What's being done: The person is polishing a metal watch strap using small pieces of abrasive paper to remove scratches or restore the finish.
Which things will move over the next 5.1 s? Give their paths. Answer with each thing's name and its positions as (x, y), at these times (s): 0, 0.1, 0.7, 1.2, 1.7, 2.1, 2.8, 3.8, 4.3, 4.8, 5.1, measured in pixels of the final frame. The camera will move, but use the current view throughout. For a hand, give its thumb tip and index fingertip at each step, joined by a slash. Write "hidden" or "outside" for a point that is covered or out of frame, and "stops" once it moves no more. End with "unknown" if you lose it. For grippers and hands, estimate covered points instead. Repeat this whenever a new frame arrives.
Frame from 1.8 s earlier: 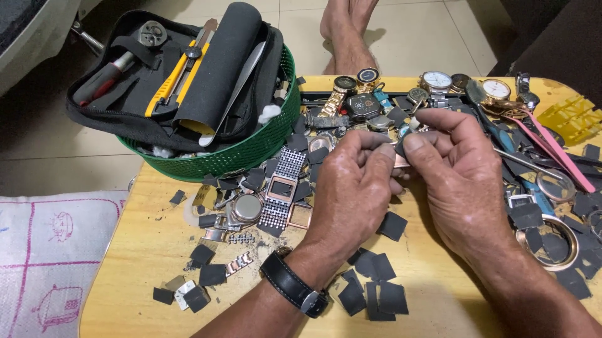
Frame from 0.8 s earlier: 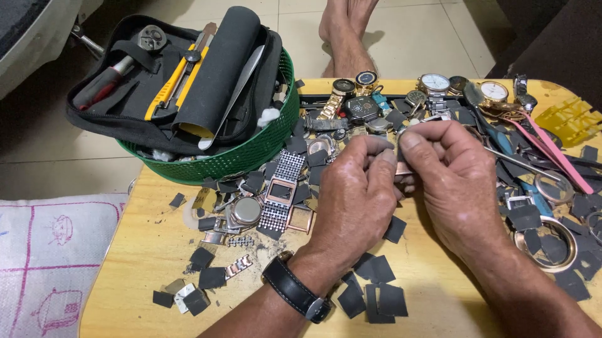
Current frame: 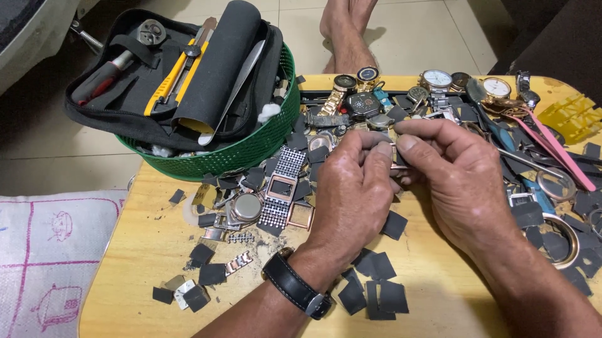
rose-gold metal watch piece: (395, 158) (393, 157) (398, 159) (398, 159) (395, 155) (405, 163) (394, 162) (392, 150) (401, 151) (403, 167) (397, 154)
small dark abrasive paper piece: (398, 150) (396, 152) (405, 154) (401, 148) (401, 148) (403, 141) (398, 157) (398, 144) (412, 147) (403, 149) (404, 146)
left hand: (386, 152)/(389, 145) (385, 150)/(388, 144) (388, 154)/(391, 147) (390, 153)/(392, 148) (387, 151)/(391, 148) (392, 154)/(395, 148) (386, 147)/(396, 153) (391, 162)/(382, 121) (405, 162)/(403, 158) (392, 153)/(397, 159) (384, 148)/(393, 154)
right hand: (404, 147)/(398, 133) (404, 151)/(396, 132) (408, 142)/(407, 129) (407, 144)/(410, 128) (410, 143)/(412, 123) (413, 135)/(416, 126) (410, 150)/(405, 129) (407, 141)/(408, 129) (421, 138)/(425, 122) (411, 145)/(414, 129) (416, 140)/(418, 119)

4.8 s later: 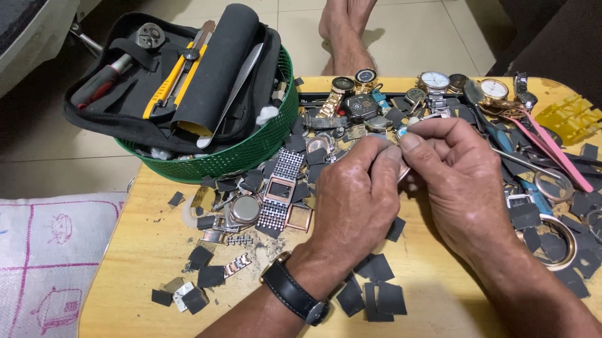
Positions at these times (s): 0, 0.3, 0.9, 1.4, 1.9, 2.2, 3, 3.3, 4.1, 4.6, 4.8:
rose-gold metal watch piece: (402, 169) (396, 156) (395, 155) (384, 155) (392, 156) (394, 157) (391, 156) (400, 163) (395, 163) (404, 165) (387, 156)
small dark abrasive paper piece: (402, 150) (402, 147) (401, 144) (388, 145) (395, 147) (396, 146) (398, 147) (401, 143) (393, 145) (403, 140) (389, 145)
left hand: (391, 155)/(395, 161) (383, 150)/(392, 155) (382, 147)/(390, 162) (373, 143)/(381, 165) (380, 147)/(380, 171) (380, 147)/(383, 170) (383, 147)/(382, 172) (386, 152)/(387, 175) (383, 149)/(383, 177) (390, 153)/(391, 176) (383, 149)/(388, 151)
right hand: (410, 147)/(412, 130) (415, 141)/(416, 120) (408, 130)/(406, 127) (395, 142)/(387, 139) (404, 139)/(396, 132) (405, 136)/(405, 136) (407, 135)/(404, 133) (408, 129)/(404, 130) (403, 142)/(398, 133) (412, 129)/(409, 128) (401, 140)/(396, 136)

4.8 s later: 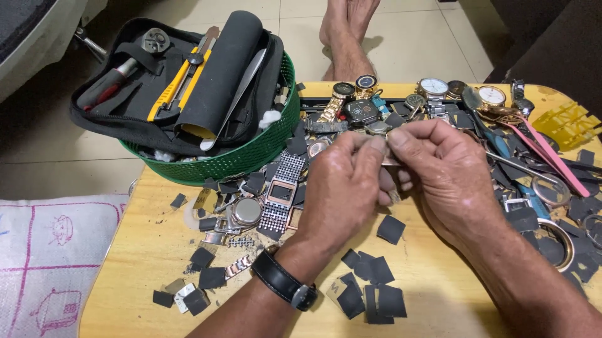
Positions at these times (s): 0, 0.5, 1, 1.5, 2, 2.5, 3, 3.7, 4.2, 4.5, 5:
rose-gold metal watch piece: (388, 156) (386, 147) (390, 152) (389, 147) (387, 147) (399, 158) (388, 148) (393, 151) (391, 151) (382, 141) (388, 151)
small dark abrasive paper piece: (390, 145) (394, 141) (392, 145) (398, 143) (393, 149) (402, 140) (397, 146) (401, 144) (401, 142) (395, 149) (396, 153)
left hand: (384, 148)/(389, 151) (394, 167)/(393, 137) (394, 163)/(399, 165) (391, 157)/(393, 164) (384, 158)/(387, 163) (391, 159)/(392, 166) (389, 157)/(391, 165) (390, 157)/(392, 166) (385, 153)/(386, 159) (381, 150)/(382, 157) (381, 154)/(380, 163)
right hand: (402, 140)/(397, 136) (403, 134)/(402, 137) (399, 139)/(403, 164) (404, 136)/(404, 159) (396, 147)/(389, 143) (415, 129)/(411, 160) (403, 139)/(403, 165) (409, 134)/(417, 142) (413, 131)/(413, 139) (402, 151)/(404, 131) (401, 149)/(402, 139)

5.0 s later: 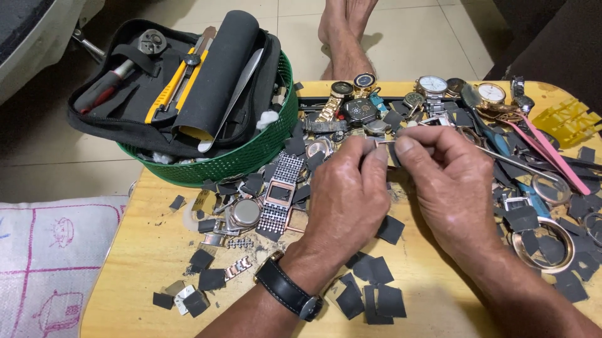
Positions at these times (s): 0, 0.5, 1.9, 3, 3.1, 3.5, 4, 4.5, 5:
rose-gold metal watch piece: (387, 151) (396, 163) (396, 165) (397, 170) (396, 170) (396, 161) (400, 165) (405, 168) (405, 170)
small dark abrasive paper piece: (395, 153) (399, 147) (398, 147) (397, 146) (395, 147) (401, 147) (403, 144) (409, 148) (408, 153)
left hand: (380, 155)/(379, 163) (386, 162)/(385, 167) (387, 161)/(390, 168) (389, 153)/(383, 180) (385, 151)/(378, 182) (387, 152)/(394, 161) (385, 151)/(389, 175) (391, 153)/(389, 181) (394, 154)/(392, 179)
right hand: (400, 150)/(400, 140) (405, 141)/(405, 134) (404, 141)/(404, 136) (403, 141)/(404, 136) (401, 142)/(400, 140) (415, 138)/(417, 119) (409, 135)/(409, 130) (416, 133)/(415, 130) (412, 138)/(415, 123)

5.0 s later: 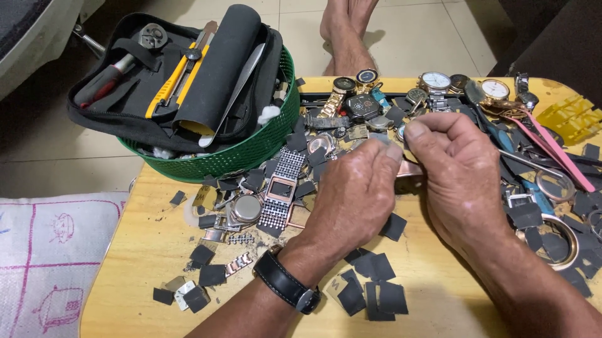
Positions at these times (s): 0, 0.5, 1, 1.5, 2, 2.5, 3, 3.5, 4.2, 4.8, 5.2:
rose-gold metal watch piece: (406, 167) (408, 156) (407, 166) (394, 155) (408, 173) (414, 180) (388, 168) (393, 161) (394, 164) (386, 150) (379, 144)
small dark abrasive paper piece: (409, 150) (415, 149) (409, 147) (396, 155) (401, 149) (401, 148) (392, 155) (394, 150) (393, 151) (394, 151) (388, 151)
left hand: (395, 152)/(392, 177) (398, 151)/(403, 165) (393, 147)/(398, 181) (384, 147)/(387, 174) (395, 157)/(393, 184) (403, 168)/(399, 187) (373, 148)/(379, 173) (381, 154)/(383, 176) (378, 152)/(383, 174) (377, 148)/(381, 165) (372, 146)/(381, 163)
right hand: (414, 135)/(416, 121) (425, 133)/(434, 122) (415, 139)/(421, 123) (407, 151)/(405, 123) (412, 145)/(409, 137) (410, 142)/(410, 133) (402, 151)/(400, 129) (406, 143)/(407, 131) (404, 144)/(403, 130) (401, 144)/(387, 125) (394, 146)/(391, 128)

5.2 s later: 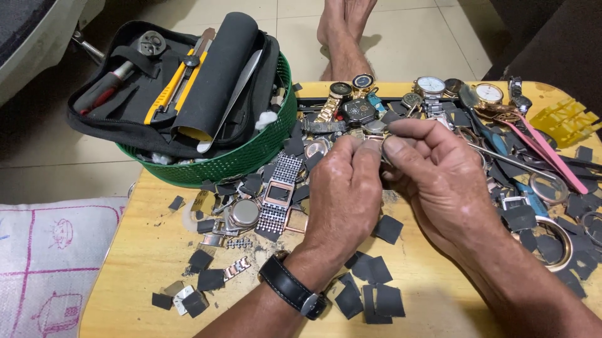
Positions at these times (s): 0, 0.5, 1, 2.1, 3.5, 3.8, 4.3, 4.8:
small dark abrasive paper piece: (387, 152) (392, 150) (414, 131) (395, 139) stops
left hand: (371, 147)/(379, 164) (375, 150)/(380, 169) (372, 146)/(380, 158) (377, 147)/(385, 148) (375, 150)/(384, 150) (376, 151)/(383, 151) (374, 146)/(381, 145) (378, 148)/(379, 142)
right hand: (393, 147)/(390, 129) (402, 141)/(393, 132) (419, 129)/(429, 122) (402, 145)/(399, 123) (397, 149)/(401, 142) (396, 150)/(403, 143) (399, 149)/(395, 122) (399, 145)/(405, 139)

